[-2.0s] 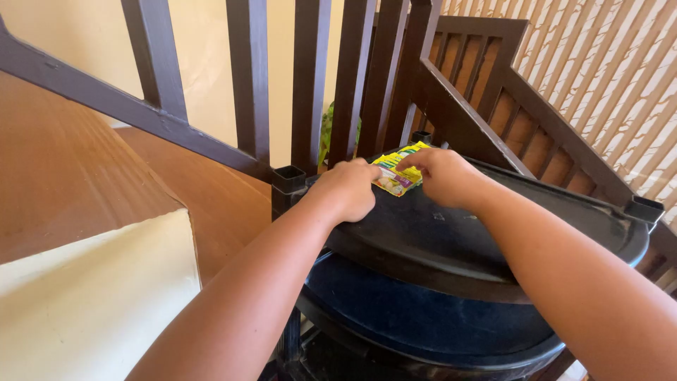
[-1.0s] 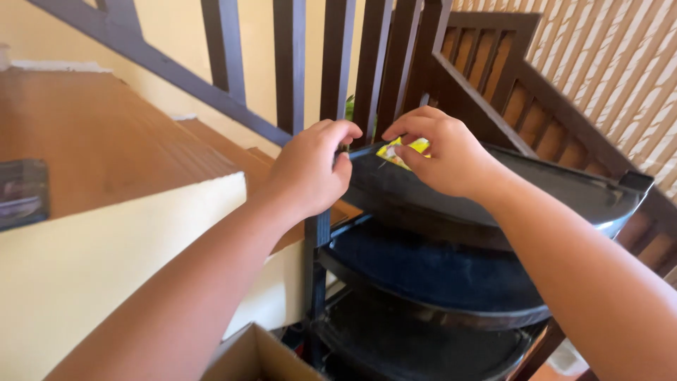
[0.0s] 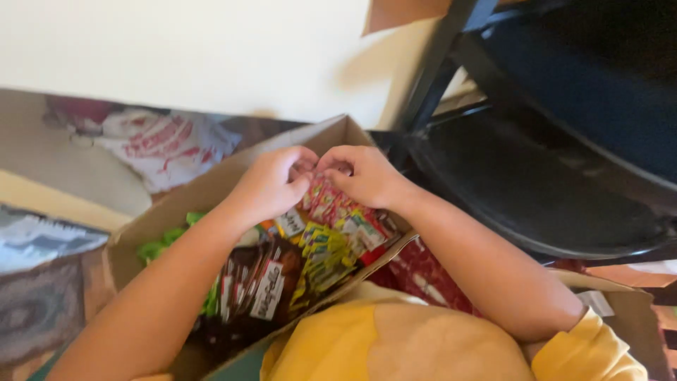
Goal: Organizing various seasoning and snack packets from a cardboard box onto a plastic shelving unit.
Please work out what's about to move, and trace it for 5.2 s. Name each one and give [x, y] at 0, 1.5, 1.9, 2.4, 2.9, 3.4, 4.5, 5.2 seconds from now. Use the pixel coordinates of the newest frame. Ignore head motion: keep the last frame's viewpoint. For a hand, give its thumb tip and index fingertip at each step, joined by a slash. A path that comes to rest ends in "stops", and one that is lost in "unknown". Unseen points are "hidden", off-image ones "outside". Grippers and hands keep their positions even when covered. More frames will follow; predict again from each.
yellow Knorr seasoning packet: hidden [317, 195] [319, 194] [319, 199] [327, 193] [362, 181] outside outside
left hand: [309, 177]/[314, 164] [312, 198]/[311, 190] [314, 200]/[311, 189] [313, 199]/[314, 188] [317, 197]/[318, 190] [336, 189]/[344, 176] outside outside
right hand: [329, 175]/[322, 171] [322, 196]/[318, 180] [321, 190]/[320, 177] [322, 190]/[320, 177] [332, 184]/[331, 173] [387, 171]/[382, 164] outside outside

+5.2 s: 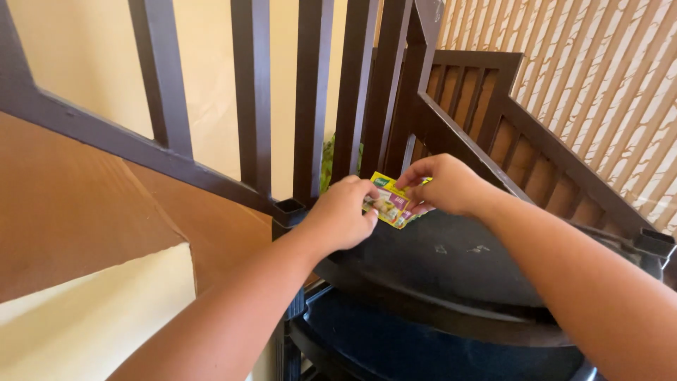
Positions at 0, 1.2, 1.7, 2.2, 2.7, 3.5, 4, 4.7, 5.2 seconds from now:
left hand: [374, 213]/[373, 198] [374, 228]/[378, 212] [374, 227]/[376, 212] [373, 227]/[374, 208] [373, 226]/[373, 212] [377, 227]/[378, 213] [372, 222]/[376, 210] [370, 229]/[387, 217] [361, 205]/[367, 189]
right hand: [411, 194]/[400, 190] [424, 209]/[416, 213] [439, 213]/[419, 214] [445, 204]/[423, 200] [450, 197]/[423, 187] [436, 205]/[394, 203] [438, 198]/[405, 194] [434, 206]/[400, 202] [430, 205]/[415, 214]

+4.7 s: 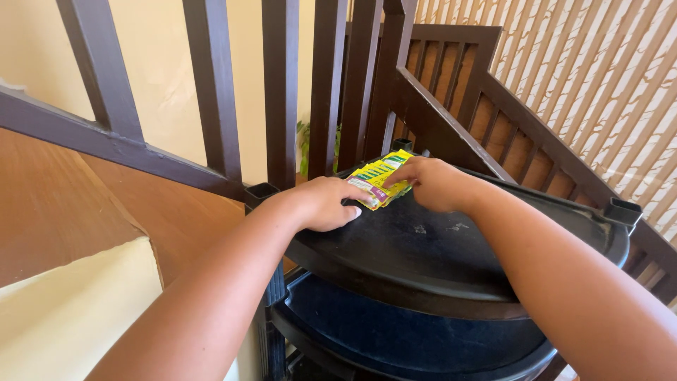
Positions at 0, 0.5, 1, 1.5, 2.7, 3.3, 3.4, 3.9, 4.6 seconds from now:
left hand: [355, 215]/[373, 202] [345, 190]/[351, 172] [352, 201]/[357, 194] [333, 170]/[343, 162] outside outside outside outside outside
right hand: [420, 188]/[386, 185] [417, 187]/[402, 197] [418, 192]/[398, 197] [422, 180]/[393, 178] outside outside outside outside outside

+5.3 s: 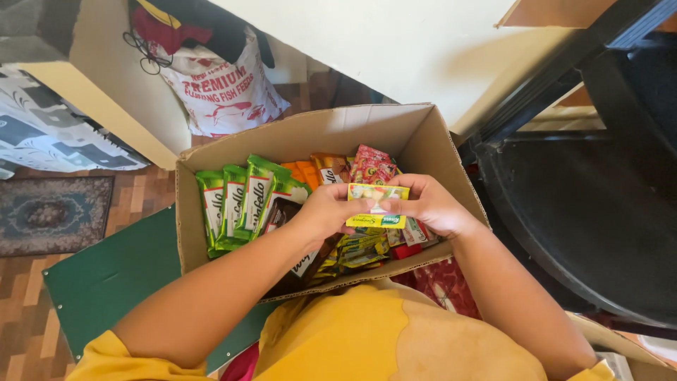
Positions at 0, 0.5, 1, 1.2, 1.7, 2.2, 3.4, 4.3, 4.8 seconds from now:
yellow Knorr seasoning packet: [378, 206] [378, 207] [384, 204] [379, 198] [378, 194] [380, 180] [392, 183] outside outside
left hand: [371, 202]/[371, 199] [375, 208]/[370, 192] [379, 216]/[373, 191] [368, 204]/[364, 180] [367, 215]/[363, 183] [358, 202]/[353, 169] [362, 177]/[362, 182] outside outside
right hand: [386, 204]/[380, 195] [386, 210]/[385, 206] [389, 202]/[382, 189] [391, 201]/[385, 190] [391, 187]/[384, 186] [402, 171]/[395, 174] [422, 185]/[420, 187] outside outside

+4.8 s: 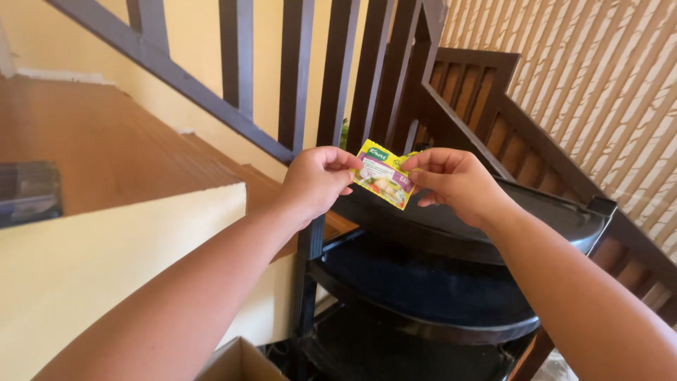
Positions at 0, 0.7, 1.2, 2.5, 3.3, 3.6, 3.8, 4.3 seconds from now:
yellow Knorr seasoning packet: [384, 174] [393, 162] [391, 166] stops
left hand: [352, 175]/[359, 168] [376, 163]/[376, 152] [370, 174]/[381, 167] stops
right hand: [414, 175]/[405, 168] [407, 161]/[404, 154] [408, 165]/[405, 163] [424, 166]/[412, 160] [426, 168]/[413, 162] [419, 166]/[414, 160] [414, 176]/[415, 165] [420, 172]/[419, 164]

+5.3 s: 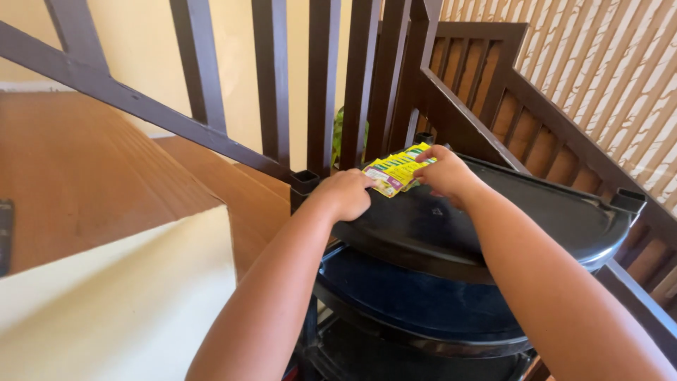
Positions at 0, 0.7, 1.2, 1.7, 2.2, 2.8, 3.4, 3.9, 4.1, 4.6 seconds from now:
left hand: [359, 194]/[375, 184] [354, 182]/[368, 168] [318, 179]/[335, 158] [245, 287]/[253, 255] outside outside outside outside outside outside
right hand: [416, 173]/[417, 163] [423, 176]/[410, 164] [418, 154]/[406, 139] [289, 303]/[282, 285] outside outside outside outside outside outside

